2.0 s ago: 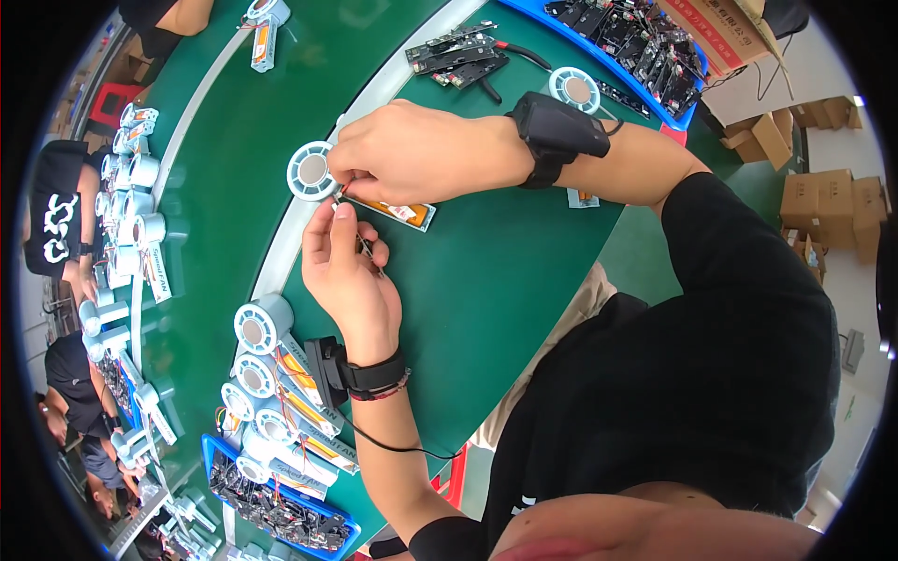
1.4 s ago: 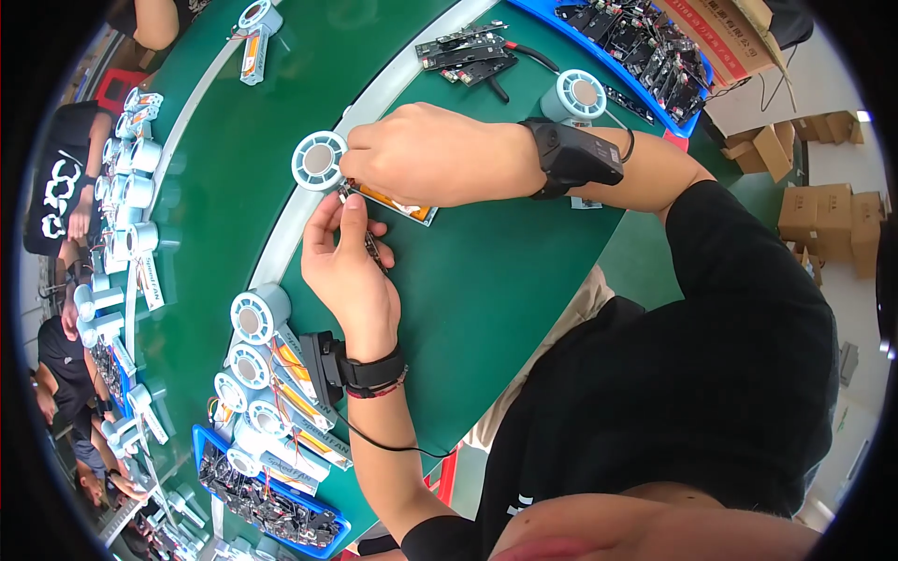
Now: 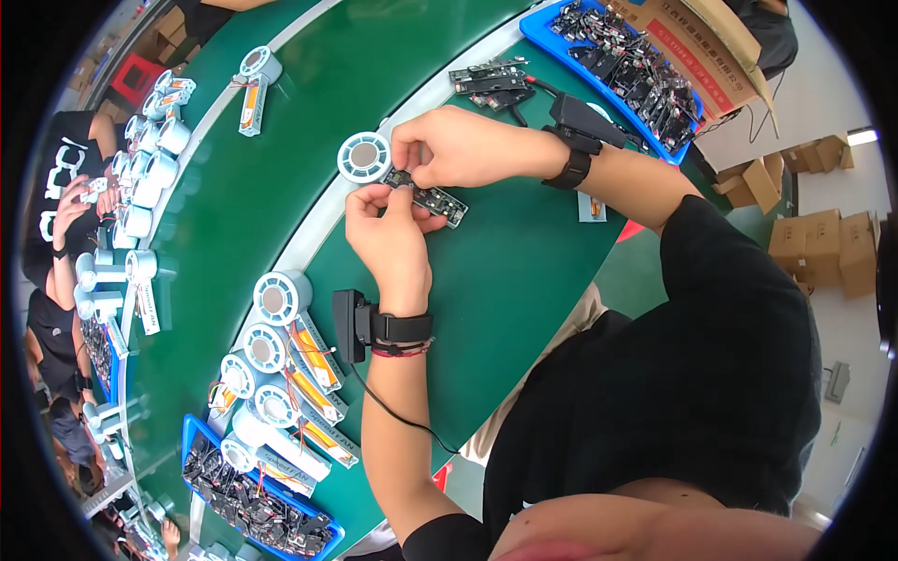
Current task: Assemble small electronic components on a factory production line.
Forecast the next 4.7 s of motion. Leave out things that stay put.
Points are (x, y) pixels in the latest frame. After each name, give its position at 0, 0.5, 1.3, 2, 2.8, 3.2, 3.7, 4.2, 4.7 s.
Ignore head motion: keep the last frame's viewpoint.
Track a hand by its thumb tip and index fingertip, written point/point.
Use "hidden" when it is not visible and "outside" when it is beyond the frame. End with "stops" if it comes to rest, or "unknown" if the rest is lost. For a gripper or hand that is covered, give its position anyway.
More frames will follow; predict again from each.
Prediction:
light blue handheld fan body: (393, 177) (297, 152) (231, 214) stops
black circuit board: (425, 198) (372, 206) (247, 235) stops
light blue handheld fan body: (255, 87) (255, 87) (245, 91) (319, 204) (413, 299) (439, 308) (534, 298) (391, 304) (351, 349)
light blue handheld fan body: (596, 126) (596, 126) (596, 126) (596, 126) (596, 126) (596, 126) (596, 126) (554, 181) (418, 214)
left hand: (401, 181)/(390, 187) (386, 176)/(398, 161) outside outside outside (380, 430)/(372, 368) (481, 462)/(412, 453) (480, 279)/(460, 255) (482, 267)/(443, 244)
right hand: (418, 177)/(408, 167) (365, 154)/(349, 126) (220, 164)/(230, 150) (347, 186)/(358, 181) (482, 297)/(475, 284) (488, 300)/(482, 285) (504, 295)/(492, 289) (528, 157)/(529, 126) (400, 138)/(390, 110)

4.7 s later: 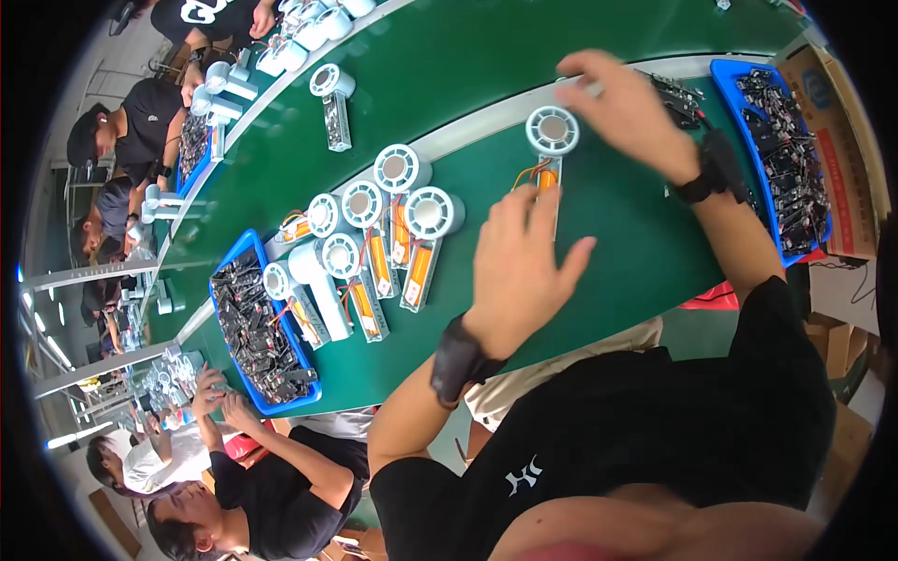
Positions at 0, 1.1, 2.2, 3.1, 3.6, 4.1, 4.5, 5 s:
light blue handheld fan body: (550, 160) (574, 170) stops
black circuit board: hidden (601, 102) (518, 199) (533, 192) (536, 190) (538, 199) (539, 196) (544, 202)
left hand: (575, 237)/(555, 198) (551, 213)/(534, 183) (518, 188)/(524, 167) (537, 193)/(533, 160) (543, 193)/(534, 165) (545, 192)/(542, 169) (545, 194)/(539, 166) (549, 193)/(556, 176)
right hand: (565, 95)/(566, 68) (612, 109)/(587, 85) (553, 190)/(555, 179) (554, 177)/(560, 165) (558, 173)/(568, 164) (555, 179)/(565, 169) (557, 177)/(567, 166) (559, 182)/(573, 167)

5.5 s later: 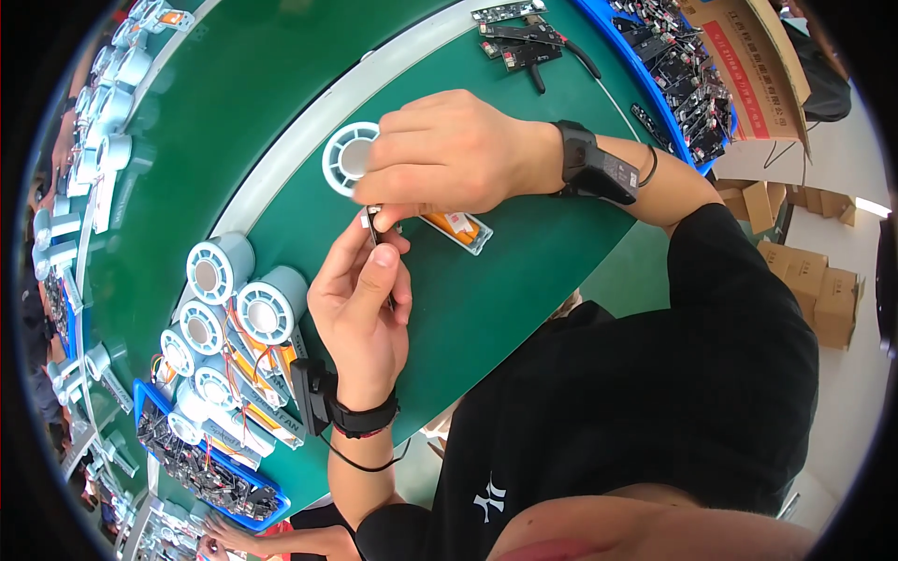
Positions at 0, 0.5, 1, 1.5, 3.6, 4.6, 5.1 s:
light blue handheld fan body: (393, 184) (393, 182) (403, 186) (404, 175) (407, 198) (431, 171) (427, 171)
black circuit board: (377, 247) (377, 249) (341, 231) (359, 238) (376, 241) (407, 219) (412, 223)
left hand: (381, 247)/(378, 205) (388, 257)/(374, 213) (354, 236)/(327, 199) (376, 239)/(342, 197) (384, 249)/(371, 211) (441, 206)/(419, 195) (442, 206)/(425, 191)
right hand: (378, 220)/(378, 194) (398, 233)/(387, 211) (421, 220)/(410, 220) (404, 199)/(401, 194) (416, 208)/(410, 194) (453, 185)/(449, 181) (441, 178)/(432, 181)

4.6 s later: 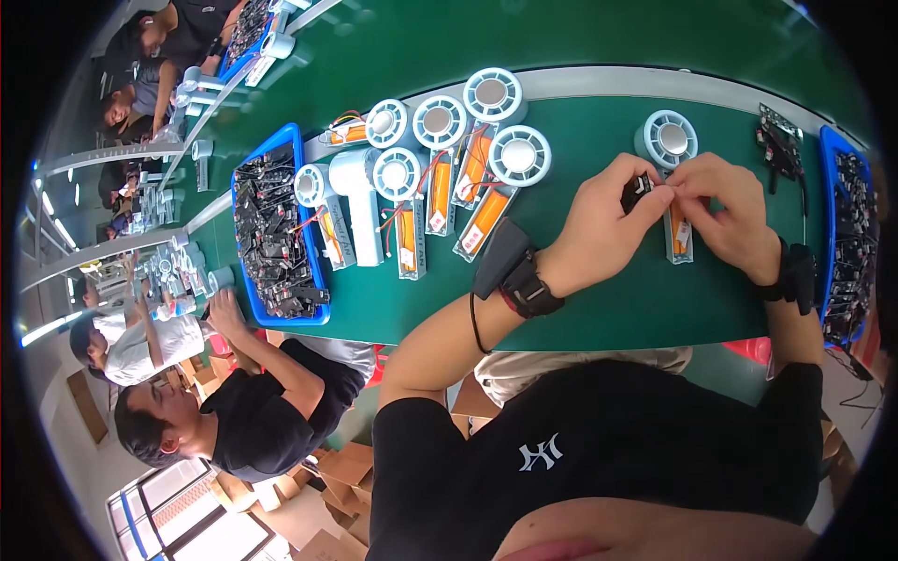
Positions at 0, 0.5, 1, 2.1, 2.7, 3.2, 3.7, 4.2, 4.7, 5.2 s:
black circuit board: (636, 192) (639, 197) (621, 188) (628, 191) (641, 197) (644, 199) (651, 191) (651, 190) (649, 201) (654, 195)
left hand: (665, 202)/(654, 184) (668, 202)/(663, 184) (647, 199)/(645, 154) (637, 200)/(647, 168) (643, 194)/(669, 171) (656, 204)/(662, 171) (661, 203)/(660, 166) (662, 211)/(660, 170) stops
right hand: (679, 197)/(684, 191) (678, 185)/(678, 180) (668, 180)/(660, 169) (675, 187)/(666, 176) (675, 198)/(670, 174) (680, 204)/(678, 193) (679, 191)/(682, 181) (684, 196)/(687, 183) (685, 194)/(685, 181) (687, 187)/(687, 175)

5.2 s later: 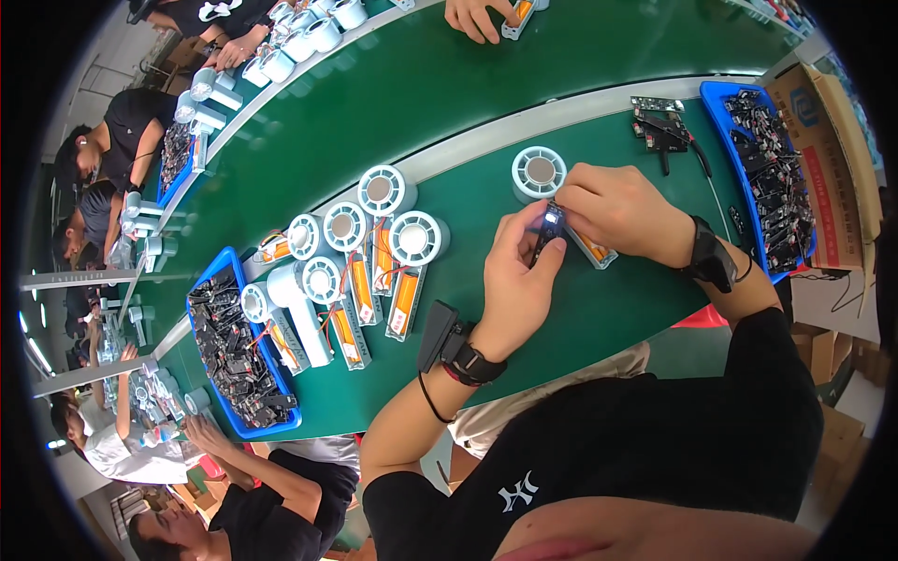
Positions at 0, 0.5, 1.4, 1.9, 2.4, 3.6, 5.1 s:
black circuit board: (546, 233) (548, 233) (552, 228) (548, 249) (576, 234) (572, 237) (587, 225)
left hand: (559, 243)/(546, 203) (559, 242)/(545, 208) (561, 232)/(550, 207) (540, 235)/(535, 226) (545, 213)/(535, 210) (543, 241)/(542, 206) (563, 216)/(536, 200)
right hand: (574, 213)/(569, 202) (589, 221)/(570, 207) (588, 214)/(571, 197) (568, 214)/(568, 201) (563, 197)/(572, 191) (575, 235)/(593, 214) (565, 208)/(572, 195)

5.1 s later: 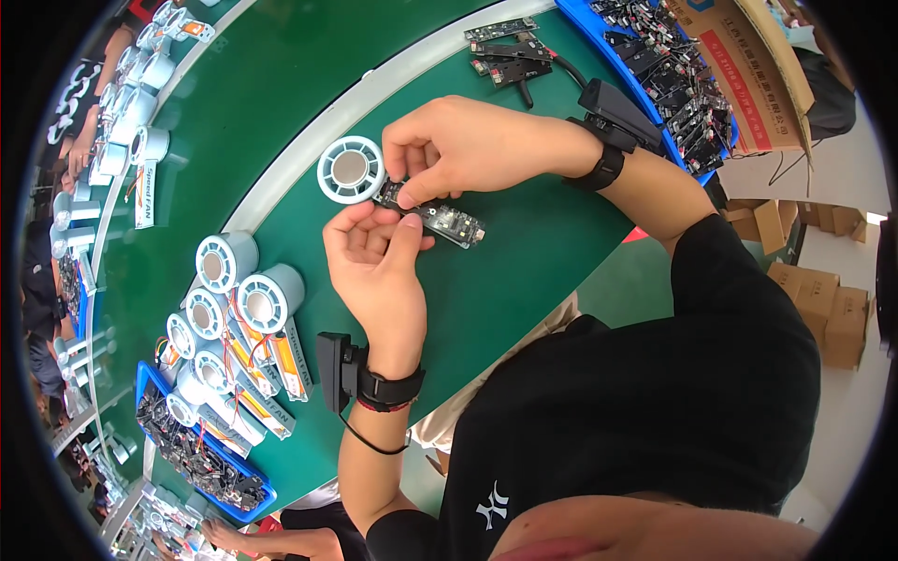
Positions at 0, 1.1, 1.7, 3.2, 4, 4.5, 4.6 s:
light blue handheld fan body: (276, 325) (276, 325) (276, 325) (346, 274) (404, 163) stops
light blue handheld fan body: (389, 189) (352, 188) (336, 191) (188, 176) stops
black circuit board: (434, 215) (385, 219) (366, 212) (206, 187) stops
black circuit board: hidden hidden hidden (470, 41) (398, 305) (348, 225) (347, 228)
left hand: (406, 211)/(372, 201) (419, 214)/(381, 189) (396, 211)/(345, 175) (364, 308)/(337, 282) (417, 263)/(381, 225) (367, 222)/(330, 193) (365, 222)/(330, 195)
right hand: (405, 202)/(412, 179) (370, 168)/(389, 160) (367, 178)/(379, 136) (489, 66)/(473, 58) (438, 274)/(434, 275) (393, 211)/(378, 199) (396, 215)/(382, 203)

